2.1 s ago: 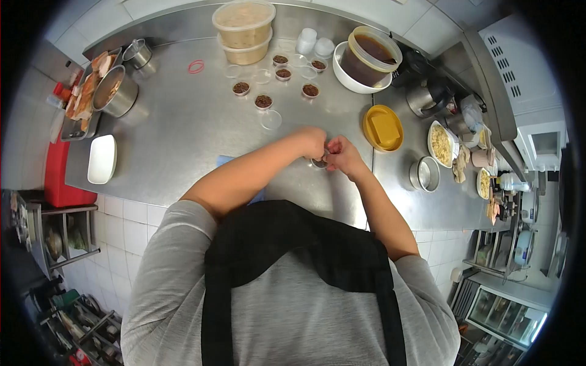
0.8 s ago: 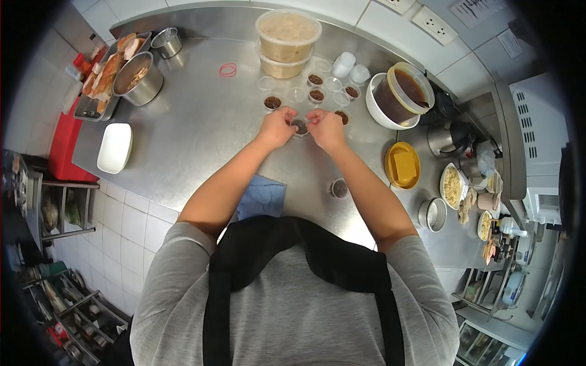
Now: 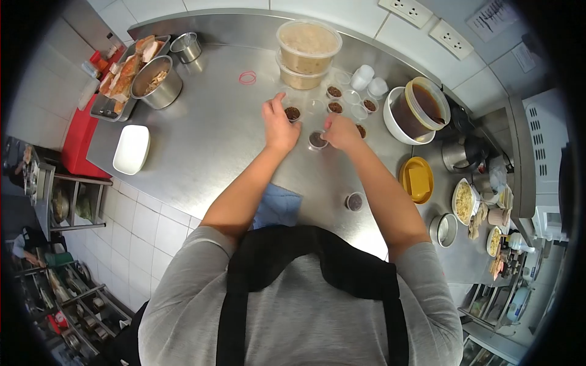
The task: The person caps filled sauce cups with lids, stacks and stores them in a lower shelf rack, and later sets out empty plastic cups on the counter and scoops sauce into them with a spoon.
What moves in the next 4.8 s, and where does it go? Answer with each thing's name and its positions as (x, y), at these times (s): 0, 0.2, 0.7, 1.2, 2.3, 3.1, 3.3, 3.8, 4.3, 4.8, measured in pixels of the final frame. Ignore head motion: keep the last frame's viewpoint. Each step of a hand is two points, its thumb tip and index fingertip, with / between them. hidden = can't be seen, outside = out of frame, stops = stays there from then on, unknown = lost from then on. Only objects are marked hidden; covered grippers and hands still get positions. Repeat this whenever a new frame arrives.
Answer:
small plastic sauce cup: (291, 114) (289, 112) (265, 138) (271, 140) (267, 137) (280, 147) (283, 151) stops
small plastic sauce cup: (360, 132) (360, 132) (360, 132) (360, 132) (358, 133) (359, 133) (359, 133) (359, 133) (363, 147) (363, 153)
clear plastic cup lid: (314, 107) (314, 106) (266, 136) (270, 138) (266, 135) (280, 144) (282, 149) (282, 149) hidden hidden
clear plastic cup lid: (359, 112) (359, 112) (359, 112) (359, 112) (359, 112) (359, 112) (359, 112) (359, 112) (356, 125) (361, 149)
left hand: (297, 120)/(282, 93) (296, 120)/(278, 88) (272, 147)/(255, 112) (266, 136)/(265, 128) (266, 134)/(261, 124) (276, 141)/(273, 139) (280, 144)/(279, 142) (284, 137)/(277, 131) (361, 114)/(357, 122) (364, 150)/(365, 142)
right hand: (322, 134)/(329, 130) (319, 108)/(322, 110) (272, 137)/(269, 134) (270, 139)/(273, 125) (342, 141)/(354, 126) (287, 146)/(292, 138) (289, 149)/(292, 142) (306, 142)/(319, 121) (355, 153)/(378, 132) (367, 153)/(373, 144)

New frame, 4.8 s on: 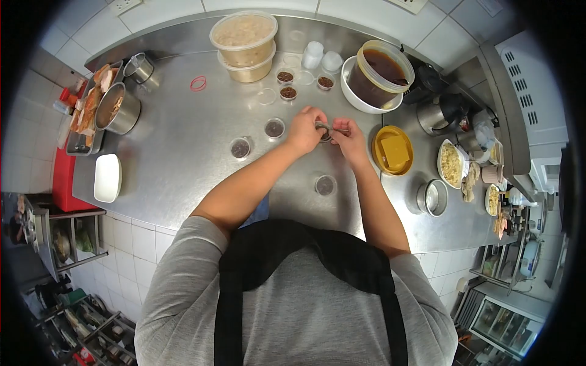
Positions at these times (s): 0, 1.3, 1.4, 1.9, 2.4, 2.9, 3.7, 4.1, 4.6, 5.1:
small plastic sauce cup: (287, 93) (287, 93) (287, 93) (278, 97) (259, 95) (262, 98) (265, 109) (265, 112) (245, 113) (237, 111)
small plastic sauce cup: (285, 78) (285, 78) (285, 78) (285, 78) (285, 78) (285, 78) (285, 78) (285, 78) (283, 77) (293, 108)
left hand: (324, 130)/(322, 122) (294, 106)/(286, 100) (254, 100)/(249, 100) (258, 89)/(259, 90) (231, 99)/(231, 94) (268, 105)/(258, 85) (263, 103)/(263, 99) (262, 109)/(261, 103) (243, 106)/(238, 99) (274, 88)/(266, 89)
right hand: (328, 133)/(334, 121) (318, 119)/(322, 107) (303, 111)/(307, 96) (280, 112)/(289, 93) (266, 116)/(258, 97) (290, 90)/(293, 83) (268, 103)/(270, 97) (269, 107)/(270, 101) (280, 90)/(283, 82) (307, 114)/(305, 101)

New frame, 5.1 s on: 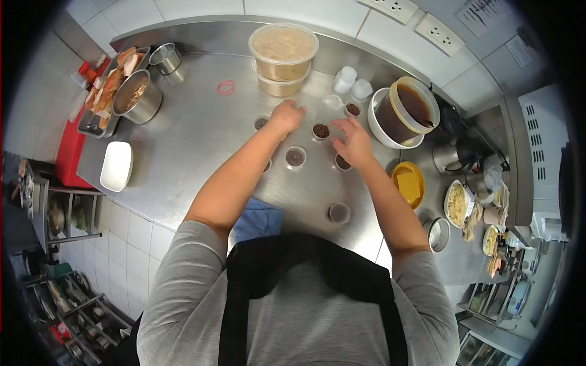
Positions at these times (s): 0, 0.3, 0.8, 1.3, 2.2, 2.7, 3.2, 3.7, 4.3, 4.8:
small plastic sauce cup: (262, 124) (262, 124) (262, 124) (262, 124) (262, 124) (262, 124) (262, 124) (262, 124) (261, 119) (288, 142)
small plastic sauce cup: (320, 132) (322, 133) (322, 136) (320, 138) (321, 135) (321, 135) (321, 135) (321, 135) (319, 139) (348, 152)
small plastic sauce cup: (353, 110) (353, 110) (353, 110) (353, 110) (340, 115) (335, 117) (333, 120) (333, 119) (322, 132) (352, 146)
clear plastic cup lid: (332, 102) (332, 102) (332, 102) (332, 102) (319, 95) (336, 114) (334, 118) hidden hidden hidden
left hand: (303, 108)/(294, 106) (314, 108)/(317, 110) (318, 134)/(318, 126) (318, 134)/(317, 127) (319, 102)/(316, 97) (332, 114)/(334, 110) (329, 119)/(328, 111) (313, 119)/(315, 101) (261, 130)/(260, 109) (293, 156)/(284, 141)
right hand: (333, 140)/(334, 127) (321, 145)/(331, 128) (328, 133)/(326, 125) (324, 133)/(325, 128) (341, 123)/(351, 105) (337, 123)/(344, 109) (342, 117)/(340, 114) (341, 119)/(336, 103) (318, 144)/(322, 130) (345, 160)/(357, 146)

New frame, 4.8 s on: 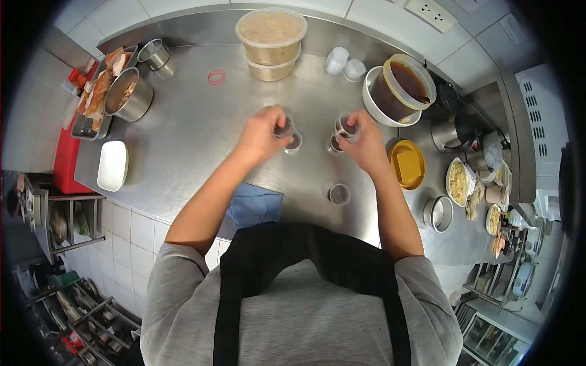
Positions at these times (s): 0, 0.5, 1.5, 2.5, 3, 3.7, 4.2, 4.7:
small plastic sauce cup: (339, 194) (339, 194) (351, 173) hidden hidden hidden hidden hidden
small plastic sauce cup: (292, 142) (292, 140) (314, 181) hidden hidden hidden hidden hidden
small plastic sauce cup: (336, 144) (343, 155) (353, 167) hidden hidden hidden hidden hidden
small plastic sauce cup: (283, 125) (292, 130) (318, 169) hidden hidden hidden hidden hidden
small plastic sauce cup: (344, 131) (346, 152) (360, 168) hidden hidden hidden hidden hidden
small plastic sauce cup: (348, 125) (351, 148) (365, 165) (407, 199) (394, 209) (464, 279) (485, 293) (503, 286)
small metal pot: (438, 213) (438, 213) (438, 213) (438, 213) (438, 217) (423, 314) (447, 327) (456, 328)
left hand: (288, 139)/(278, 123) (296, 148)/(289, 131) (327, 195)/(322, 153) (387, 229)/(398, 204) (381, 243)/(392, 225) (446, 299)/(455, 291) (476, 302)/(480, 295) (495, 295)/(498, 290)
right hand: (342, 139)/(353, 124) (340, 161)/(354, 145) (345, 181)/(369, 168) (393, 240)/(430, 215) (441, 226)/(441, 229) (421, 322)/(420, 323) (444, 333)/(443, 335) (455, 334)/(454, 335)

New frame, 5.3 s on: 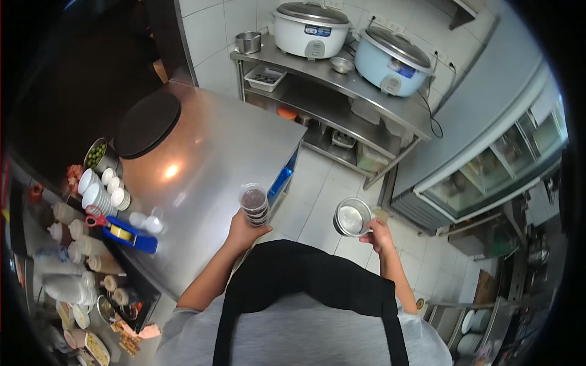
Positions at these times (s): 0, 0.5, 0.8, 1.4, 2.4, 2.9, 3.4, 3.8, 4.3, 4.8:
small plastic sauce cup: (254, 198) (276, 115) (269, 100) (252, 98) (245, 67) (259, 71) (276, 74) hidden hidden hidden
small metal pot: (353, 218) (346, 122) (288, 59) (252, 31) (245, 39) (245, 39) (245, 39) hidden hidden hidden
left hand: (270, 229)/(259, 210) (297, 132)/(288, 122) (292, 108)/(281, 102) (274, 95)/(262, 95) (258, 82)/(246, 79) (262, 90)/(254, 85) (248, 88)/(241, 83) (247, 89)/(241, 84) (248, 90)/(242, 85) (245, 89)/(237, 84)
right hand: (367, 223)/(368, 224) (357, 118)/(358, 119) (296, 55)/(295, 61) (256, 24)/(257, 28) (263, 57)/(245, 46) (260, 76)/(256, 66) (270, 77)/(275, 75) (256, 68)/(259, 66) (256, 69)/(259, 68) (250, 81)/(245, 71)

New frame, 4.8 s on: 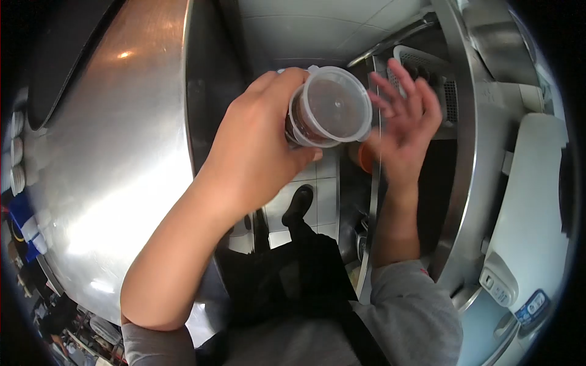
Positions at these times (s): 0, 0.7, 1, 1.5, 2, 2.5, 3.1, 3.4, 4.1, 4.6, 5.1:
left hand: (306, 148)/(312, 91) (320, 170)/(327, 93) (316, 171)/(327, 101) (325, 175)/(350, 103) (300, 139)/(310, 94) outside outside (97, 353)/(97, 353) (43, 298)/(42, 295) (19, 248)/(19, 243) (28, 261)/(27, 257)
right hand: (366, 132)/(408, 83) (422, 113)/(458, 120) (439, 95)/(450, 97) (446, 92)/(442, 93) (447, 108)/(450, 108) (268, 262)/(267, 249) (111, 363)/(109, 362) (78, 333)/(77, 331) (25, 265)/(25, 257) (25, 262)/(25, 255) unknown

